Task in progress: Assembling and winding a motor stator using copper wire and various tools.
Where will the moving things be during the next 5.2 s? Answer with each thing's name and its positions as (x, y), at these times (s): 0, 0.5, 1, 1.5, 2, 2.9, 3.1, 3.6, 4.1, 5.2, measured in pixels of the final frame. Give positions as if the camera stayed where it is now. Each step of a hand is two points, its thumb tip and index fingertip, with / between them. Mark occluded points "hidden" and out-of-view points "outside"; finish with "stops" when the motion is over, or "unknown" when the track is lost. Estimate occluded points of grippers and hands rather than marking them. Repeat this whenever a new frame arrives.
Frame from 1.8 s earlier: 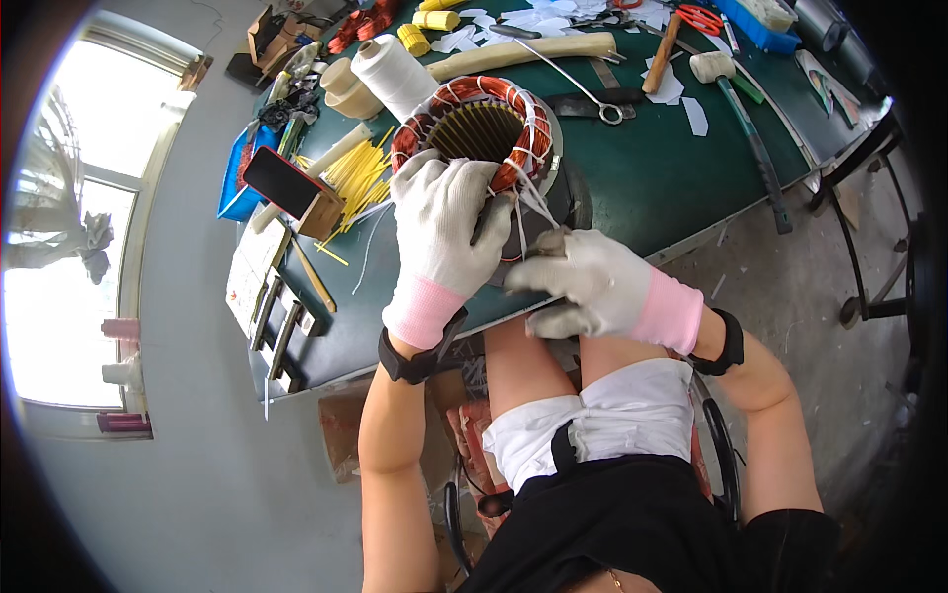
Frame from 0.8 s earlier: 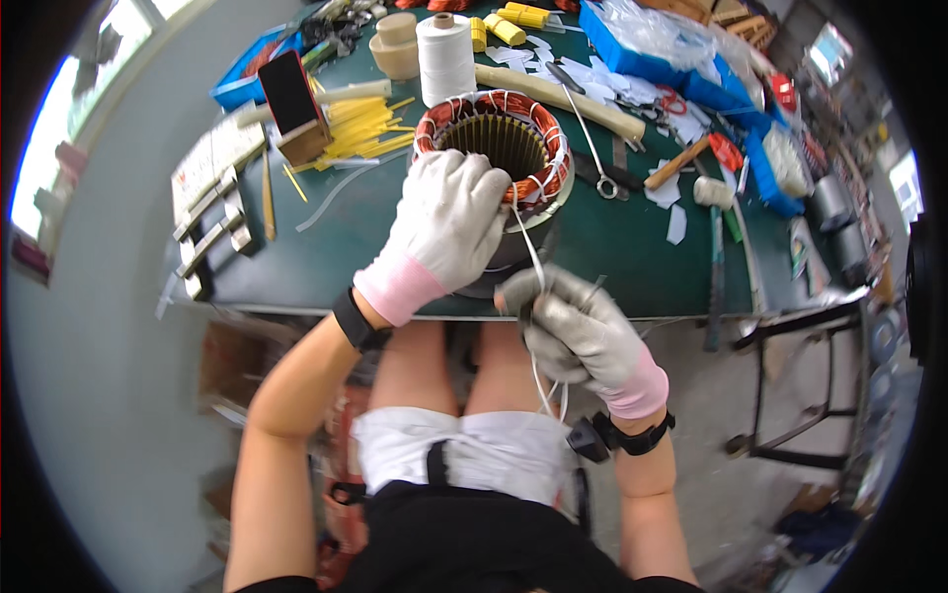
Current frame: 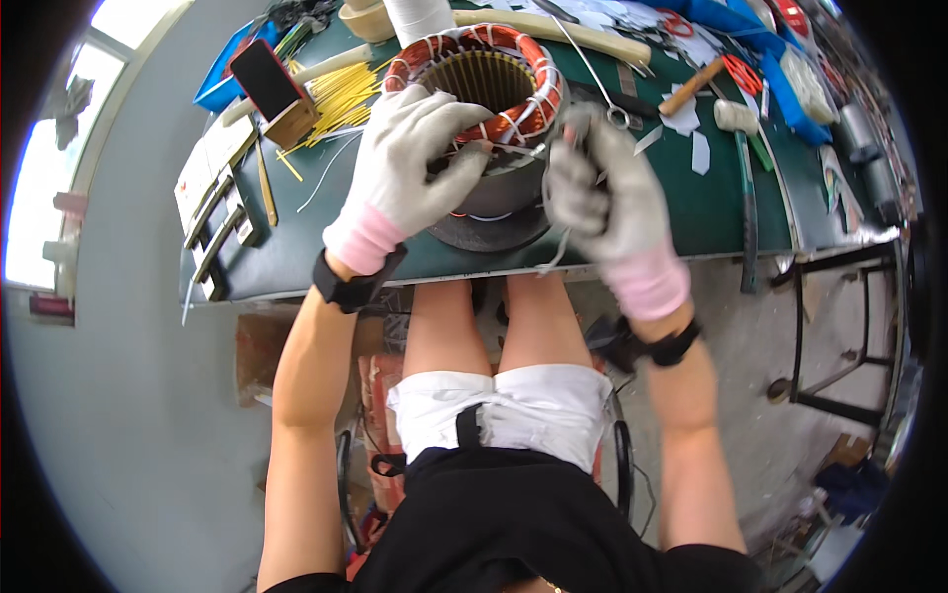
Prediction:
motor stator with copper windings: (477, 111) (473, 116) (473, 118) (477, 118) (475, 117) (479, 115) (481, 118) (475, 120) (475, 118) (533, 178)
white lacing cord: (545, 170) (608, 156) (568, 165) (553, 166) (552, 165) (585, 203) (551, 196) (549, 185) (574, 170) hidden
thin metal lacing needle: hidden hidden hidden (508, 122) (503, 125) (563, 151) (483, 304) (554, 173) hidden hidden
left hand: (476, 148)/(481, 121) (471, 150)/(470, 128) (471, 147)/(466, 125) (466, 146)/(464, 121) (455, 144)/(458, 120) (457, 145)/(457, 122) (442, 143)/(444, 123) (412, 133)/(416, 118) (427, 137)/(429, 120) (579, 145)/(552, 151)
right hand: (599, 118)/(566, 133) (650, 131)/(653, 106) (596, 106)/(579, 94) (566, 100)/(533, 71) (566, 107)/(534, 80) (603, 178)/(595, 172) (540, 318)/(509, 298) (585, 167)/(590, 152) (614, 74)/(603, 25) (482, 237)/(522, 223)

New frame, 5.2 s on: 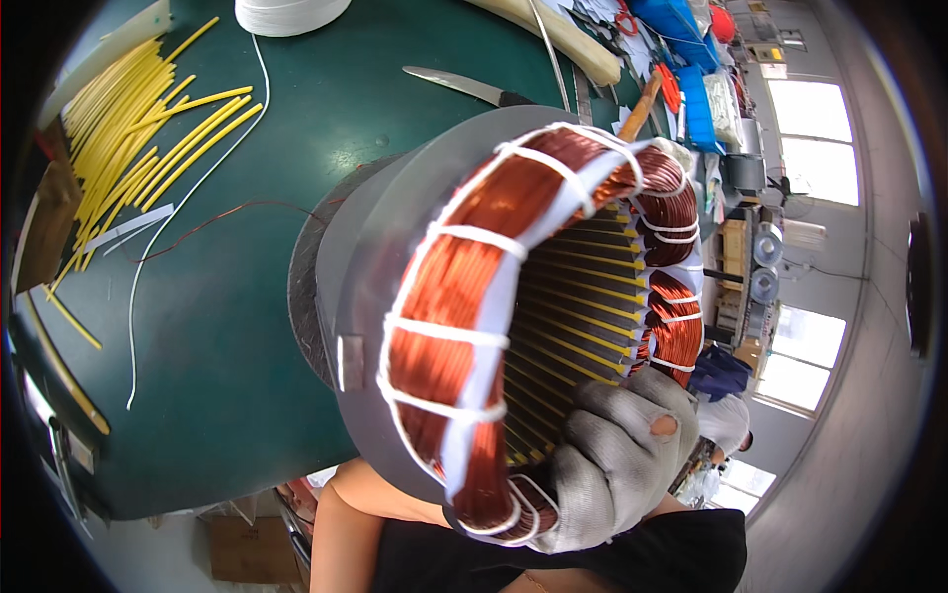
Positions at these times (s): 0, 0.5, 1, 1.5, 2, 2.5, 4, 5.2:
motor stator with copper windings: (511, 319) (490, 281) (516, 323) (474, 275) (551, 333) (531, 326) (477, 313) (499, 309)
white lacing cord: hidden hidden (587, 413) (528, 358) (595, 405) (569, 410) (602, 471) (530, 344)
thin metal lacing needle: hidden hidden (542, 359) (539, 361) (535, 364) (531, 367) hidden (597, 217)
left hand: (630, 331)/(601, 346) (549, 393)/(576, 392) (414, 407)/(492, 371) (416, 360)/(492, 257) (450, 361)/(649, 300) (476, 387)/(512, 358) (520, 359)/(526, 336) (572, 352)/(535, 316)
right hand: (529, 477)/(575, 451) (600, 256)/(599, 247) (591, 404)/(615, 383) (561, 360)/(581, 340) (721, 329)/(702, 314) (611, 396)/(610, 408) (759, 418)/(701, 459) (540, 360)/(564, 329)

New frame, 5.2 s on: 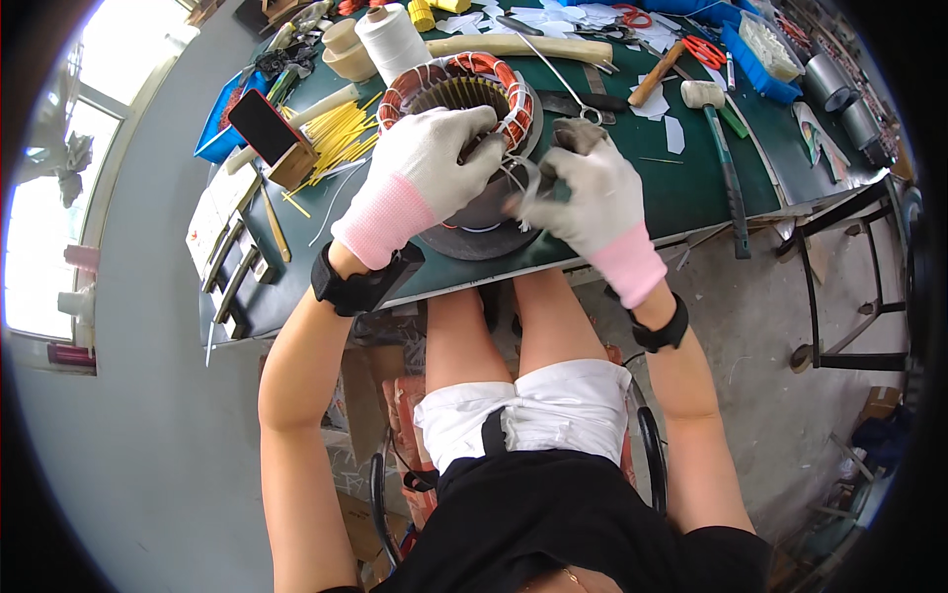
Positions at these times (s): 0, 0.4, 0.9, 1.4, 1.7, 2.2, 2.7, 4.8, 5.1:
white lacing cord: (521, 181) (485, 274) (577, 188) (519, 219) (519, 219) (519, 219) (519, 219) (543, 197) (550, 190)
long beige bar: (521, 46) (521, 46) (521, 46) (521, 46) (521, 46) (510, 68) (512, 59) (529, 77) (529, 77)
left hand: (496, 142)/(483, 135) (491, 144)/(482, 135) (466, 156)/(456, 156) (496, 182)/(491, 148) (439, 270)/(421, 241) (468, 280)/(460, 257) (441, 280)/(438, 254) (578, 251)/(580, 246) (598, 248)/(592, 241)
right hand: (526, 189)/(539, 167) (582, 276)/(575, 251) (666, 226)/(671, 238) (709, 249)/(710, 243) (569, 85)/(573, 84) (521, 84)/(521, 56) (590, 98)/(585, 72) (543, 186)/(572, 151) (542, 176)/(563, 146)

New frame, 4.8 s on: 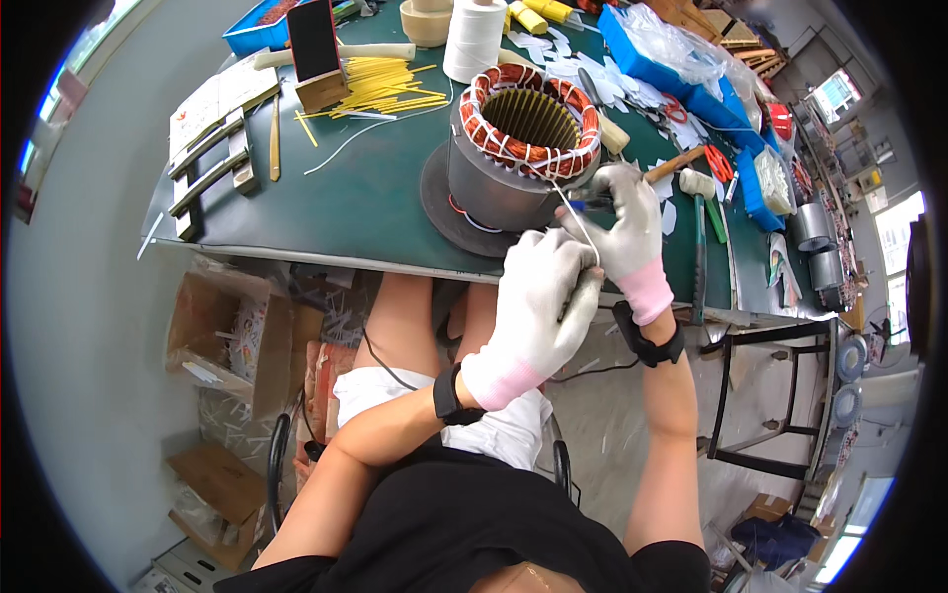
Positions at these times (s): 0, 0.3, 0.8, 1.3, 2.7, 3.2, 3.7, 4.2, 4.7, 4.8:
white lacing cord: (576, 221) (580, 218) (581, 212) (613, 247) hidden hidden hidden hidden hidden hidden
blue lighter: (579, 205) (589, 200) (592, 203) (590, 203) (603, 208) (595, 202) (591, 181) (588, 159) (583, 138) (583, 138)
left hand: (582, 277)/(588, 273) (595, 280)/(596, 273) (604, 280)/(604, 273) (604, 297)/(609, 288) (722, 492)/(760, 467) (661, 465)/(687, 436) (364, 234)/(365, 213) (354, 246)/(357, 235) (346, 270)/(340, 264) (345, 268)/(342, 259)
right hand: (564, 213)/(602, 195) (564, 204)/(594, 188) (563, 207)/(594, 193) (566, 207)/(593, 195) (569, 205)/(615, 198) (573, 200)/(601, 185) (641, 181)/(634, 169) (663, 143)/(658, 143) (716, 174)/(718, 164) (710, 176)/(713, 159)

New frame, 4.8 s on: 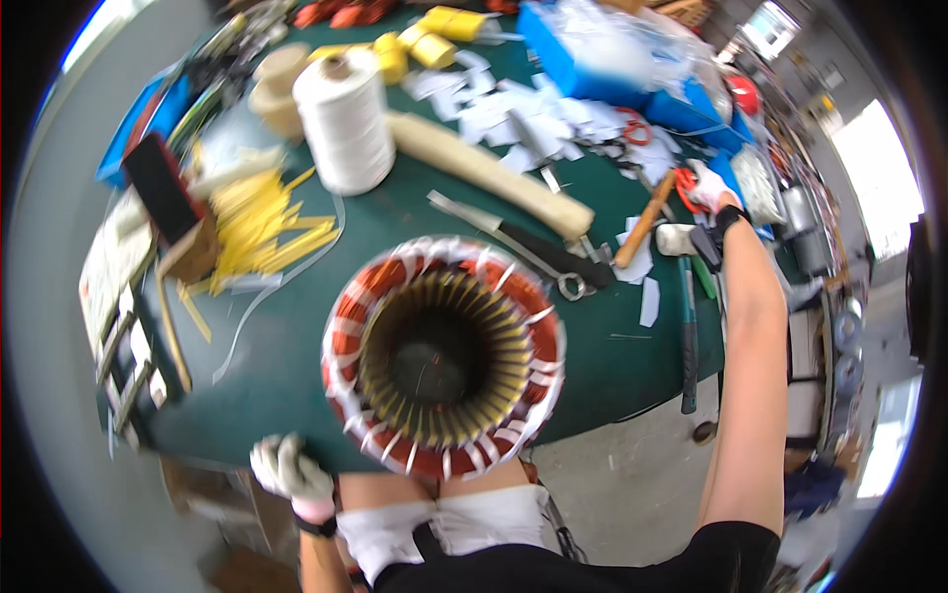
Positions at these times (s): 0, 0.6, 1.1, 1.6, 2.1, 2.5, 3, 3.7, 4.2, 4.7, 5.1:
motor stator with copper windings: (443, 357) (454, 357) (463, 341) (453, 350) (456, 352) (456, 352) (465, 358) (438, 344) (436, 348) (435, 336) (436, 338)
large orange-handled scissors: (687, 187) (745, 351) (606, 490) (620, 458) (693, 279) (644, 177) stops
long beige bar: (489, 173) (489, 173) (489, 173) (489, 173) (489, 173) (489, 173) (489, 173) (489, 173) (486, 156) (643, 142) (458, 318)
white-headed mallet with green handle: (687, 308) (687, 308) (687, 308) (687, 308) (687, 308) (687, 308) (687, 308) (683, 309) (729, 259) stops
left hand: (301, 451)/(295, 438) (417, 364)/(426, 322) (416, 309)/(430, 274) (395, 313)/(422, 289) (270, 398)/(264, 370) (278, 428)/(271, 387) (415, 376)/(385, 312) (356, 473)/(345, 454) (420, 412)/(344, 387) (367, 372)/(323, 329) (400, 409)/(324, 371)
right hand: (690, 188)/(690, 165) (772, 333)/(711, 287) (596, 492)/(607, 444) (603, 469)/(614, 423) (692, 281)/(690, 248) (618, 223)/(603, 204) (485, 276)/(482, 262) (661, 341)/(670, 316) (541, 212)/(538, 178) (618, 217)/(608, 172) (564, 269)/(543, 210)

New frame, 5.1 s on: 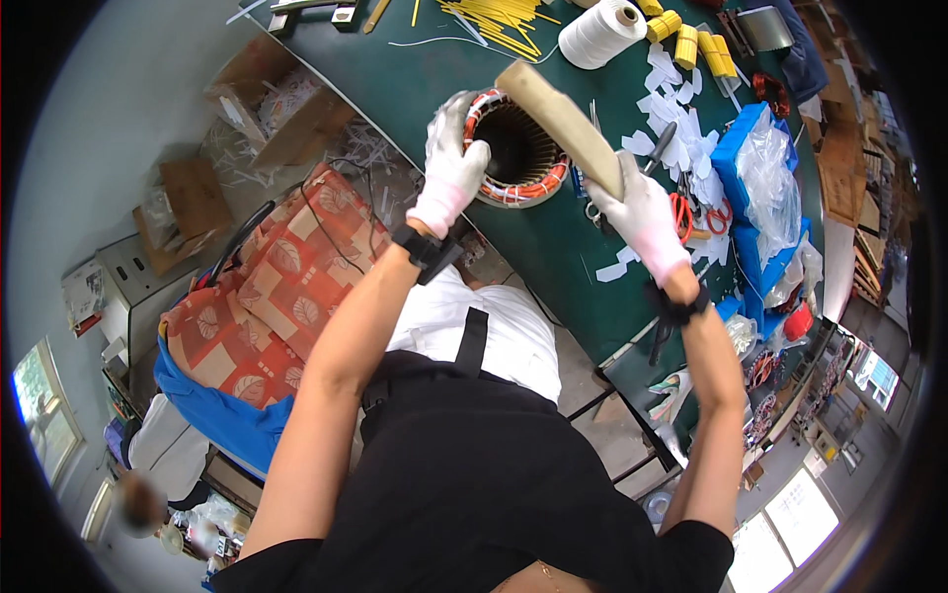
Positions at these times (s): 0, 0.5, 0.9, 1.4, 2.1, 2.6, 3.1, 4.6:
motor stator with copper windings: (512, 148) (525, 146) (525, 147) (527, 152) (525, 158) (503, 176) (482, 161) (494, 174)
large orange-handled scissors: (680, 213) (680, 213) (680, 213) (680, 213) (680, 213) (680, 213) (680, 213) (583, 233)
long beige bar: (567, 129) (676, 50) (591, 67) (644, 55) (693, 86) (573, 99) (602, 104) (600, 101)
left hand: (474, 148)/(464, 99) (496, 126)/(493, 86) (494, 114)/(513, 82) (488, 142)/(498, 92) (491, 133)/(502, 84) (484, 143)/(484, 102) (465, 135)/(472, 96) (540, 149)/(566, 143)
right hand: (600, 180)/(621, 156) (639, 157)/(657, 137) (621, 160)/(643, 142) (638, 165)/(661, 150) (635, 149)/(649, 127) (586, 150)/(606, 127) (638, 163)/(647, 148) (568, 252)/(584, 220)

